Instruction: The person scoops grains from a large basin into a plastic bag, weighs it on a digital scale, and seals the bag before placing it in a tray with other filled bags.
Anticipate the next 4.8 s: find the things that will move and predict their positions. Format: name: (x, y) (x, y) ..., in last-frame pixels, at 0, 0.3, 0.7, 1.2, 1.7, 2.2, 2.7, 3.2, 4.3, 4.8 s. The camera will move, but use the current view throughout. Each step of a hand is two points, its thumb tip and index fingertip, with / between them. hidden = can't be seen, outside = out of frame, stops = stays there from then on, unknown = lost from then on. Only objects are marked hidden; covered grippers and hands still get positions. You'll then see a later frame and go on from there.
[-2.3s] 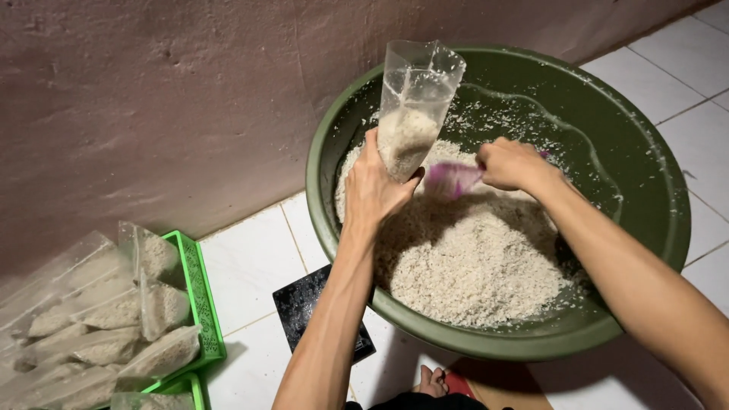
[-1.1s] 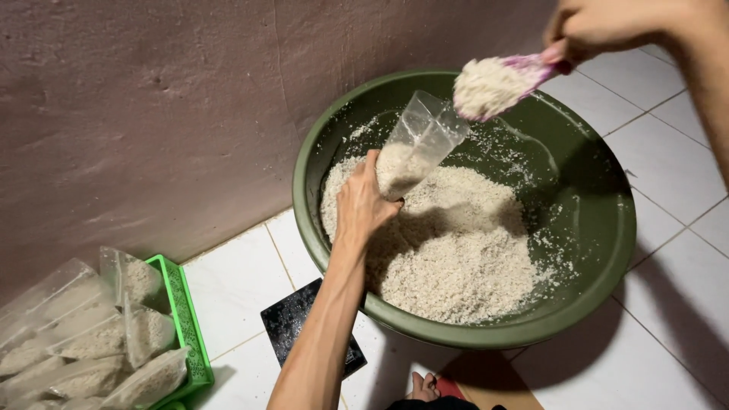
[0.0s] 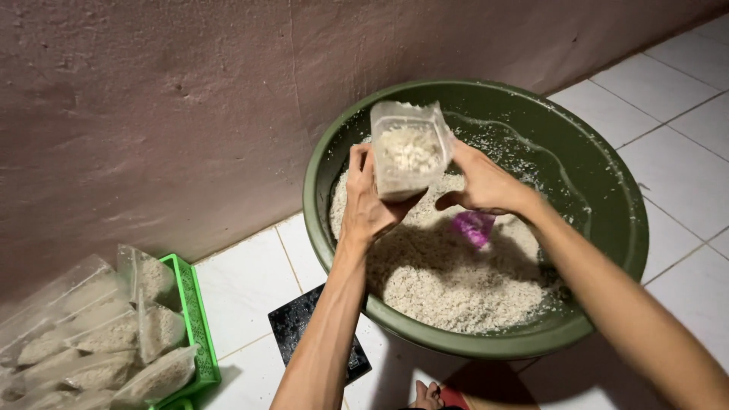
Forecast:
clear plastic zip bag of grains: (408, 150) (420, 154) (430, 152) (411, 155) (414, 153) (431, 137) (433, 160) (295, 314) (310, 350) (303, 331)
left hand: (421, 189)/(391, 149) (425, 215)/(405, 166) (434, 205)/(404, 153) (424, 177)/(400, 124) (421, 164)/(407, 173) (392, 127)/(385, 132) (421, 261)/(381, 188) (291, 380)/(270, 326) (313, 375)/(286, 337) (318, 363)/(281, 342)
right hand: (430, 209)/(415, 143) (419, 214)/(411, 160) (416, 196)/(427, 158) (403, 202)/(415, 165) (411, 196)/(425, 157) (420, 185)/(445, 159) (419, 222)/(434, 159) (313, 360)/(276, 314) (328, 370)/(309, 321) (323, 351)/(313, 323)

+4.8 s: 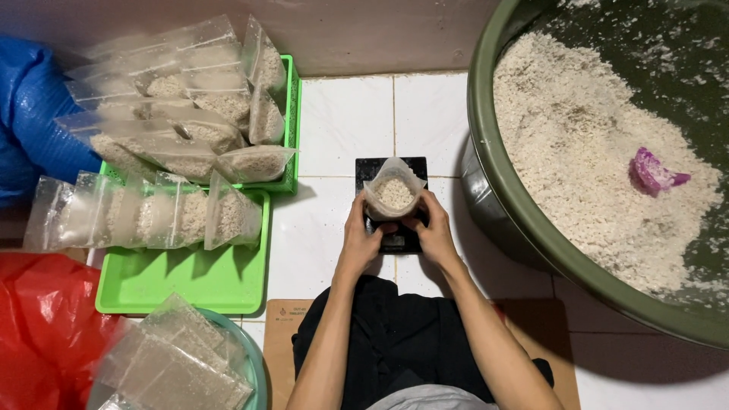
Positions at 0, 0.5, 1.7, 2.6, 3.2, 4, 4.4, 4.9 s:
clear plastic zip bag of grains: (393, 191) (394, 195) (395, 190) (403, 193) (403, 208) (407, 211) stops
left hand: (395, 226)/(369, 190) (403, 229)/(371, 190) (381, 214)/(366, 189) (389, 209)/(378, 179) (386, 208)/(381, 205) (388, 217)/(392, 194) (379, 221)/(393, 195) (382, 223)/(399, 187)
right hand: (403, 219)/(406, 189) (401, 227)/(406, 190) (389, 224)/(407, 182) (410, 214)/(426, 179) (429, 201)/(428, 201) (424, 201)/(427, 202) (418, 205)/(424, 208) (423, 193)/(422, 207)

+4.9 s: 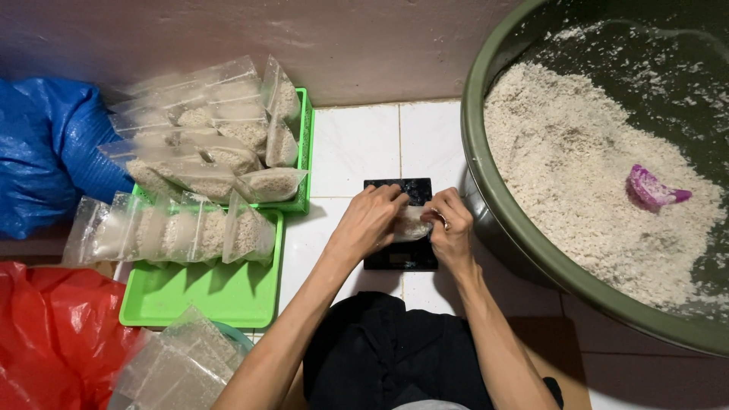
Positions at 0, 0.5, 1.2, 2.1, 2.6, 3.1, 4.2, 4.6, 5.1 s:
clear plastic zip bag of grains: (412, 222) (418, 220) (424, 218) (405, 220) (406, 219) (415, 220) (408, 212) (406, 215) (384, 213)
left hand: (386, 236)/(402, 202) (394, 219)/(406, 203) (404, 230)/(418, 200) (376, 219)/(385, 197) (380, 224)/(400, 178) (396, 232)/(425, 182) (406, 230)/(393, 166) (408, 257)/(383, 201) (378, 252)/(377, 218)
right hand: (424, 207)/(424, 220) (430, 209)/(431, 213) (433, 210)/(436, 215) (425, 211)/(430, 215) (422, 210)/(426, 214) (417, 211)/(423, 215) (447, 212)/(443, 202) (456, 213)/(446, 210) (443, 215)/(438, 211)

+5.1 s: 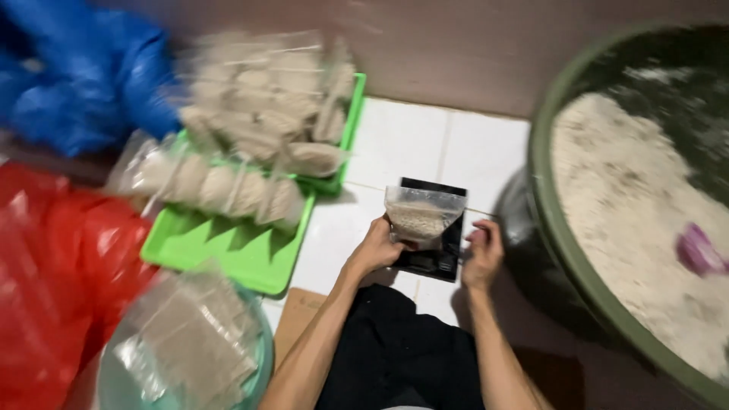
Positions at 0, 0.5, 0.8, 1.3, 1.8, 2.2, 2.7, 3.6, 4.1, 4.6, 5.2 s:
purple plastic scoop: (699, 252) (699, 252) (699, 252) (699, 252) (699, 252) (699, 252) (699, 252) (699, 252) (699, 252) (672, 254) (701, 222)
clear plastic zip bag of grains: (421, 213) (205, 265) (123, 232) (145, 219) (147, 219) (137, 222) (143, 222) (143, 222) hidden hidden hidden
clear plastic zip bag: hidden hidden hidden hidden hidden hidden (181, 338) (258, 238) (685, 135) (726, 137) (723, 134)
left hand: (407, 250)/(413, 216) (241, 282)/(226, 270) (168, 240)/(143, 241) (181, 230)/(135, 239) (182, 228)/(133, 243) (161, 235)/(105, 247) (216, 305)/(135, 323) (314, 257)/(231, 220) (702, 209)/(679, 64) outside outside
right hand: (479, 229)/(474, 224) (462, 222)/(458, 223) (456, 221)/(452, 220) (465, 227)/(462, 227) (472, 227)/(468, 227) (467, 228)/(464, 228) (462, 228)/(460, 226) (461, 265)/(457, 264) outside (693, 272)/(687, 267) outside

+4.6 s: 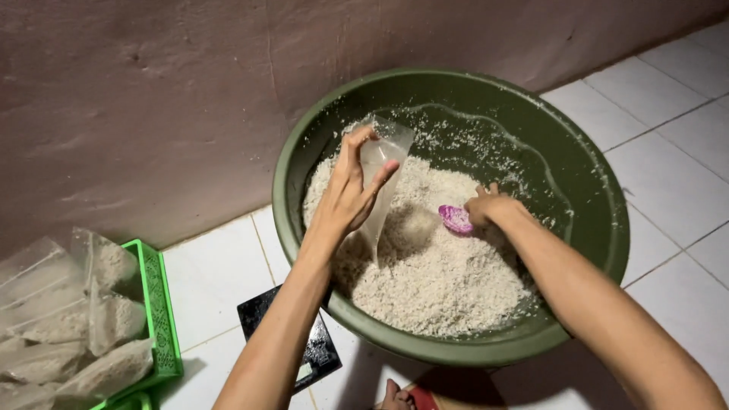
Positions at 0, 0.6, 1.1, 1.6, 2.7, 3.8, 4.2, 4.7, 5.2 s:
purple plastic scoop: (458, 219) (454, 189) (439, 217) (484, 165) (441, 117) (448, 221) (473, 122) (423, 123) (411, 120)
clear plastic zip bag: (379, 177) (376, 177) (392, 168) (399, 174) (376, 159) (383, 162) (387, 164) stops
left hand: (398, 167)/(379, 139) (412, 190)/(376, 124) (414, 205)/(391, 131) (424, 212)/(388, 134) (406, 181)/(350, 120) (406, 184)/(365, 124) (408, 188)/(369, 127) (404, 191)/(369, 134) (404, 193)/(369, 135)
right hand: (474, 225)/(471, 222) (479, 191)/(484, 191) (450, 220)/(455, 222) (538, 156)/(524, 165) (443, 95)/(483, 109) (448, 212)/(460, 219) (499, 105)/(516, 117) (442, 93)/(469, 94) (406, 69)/(415, 94)

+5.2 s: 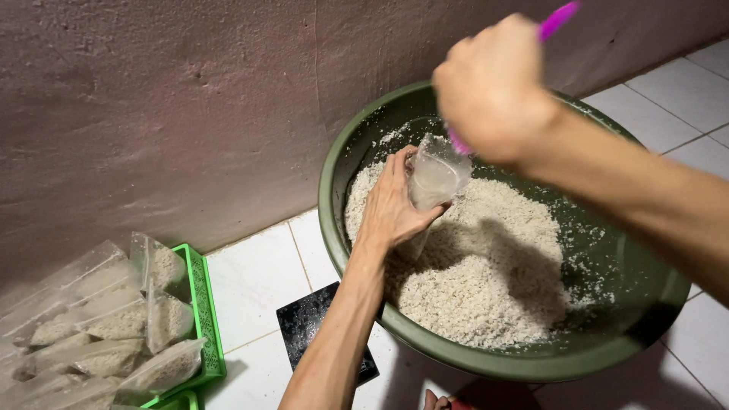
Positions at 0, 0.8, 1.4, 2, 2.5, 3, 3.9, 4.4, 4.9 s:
purple plastic scoop: (461, 137) (464, 232) (511, 190) (475, 137) (470, 109) (491, 131) (511, 252) (490, 295) (523, 148)
right hand: (458, 88)/(465, 111) (490, 230)/(494, 223) (540, 179)/(546, 187) (485, 118)/(525, 113) (488, 81)/(514, 98) (533, 98)/(556, 112) (538, 244)/(542, 230) (510, 282)/(520, 278) (564, 128)/(577, 149)

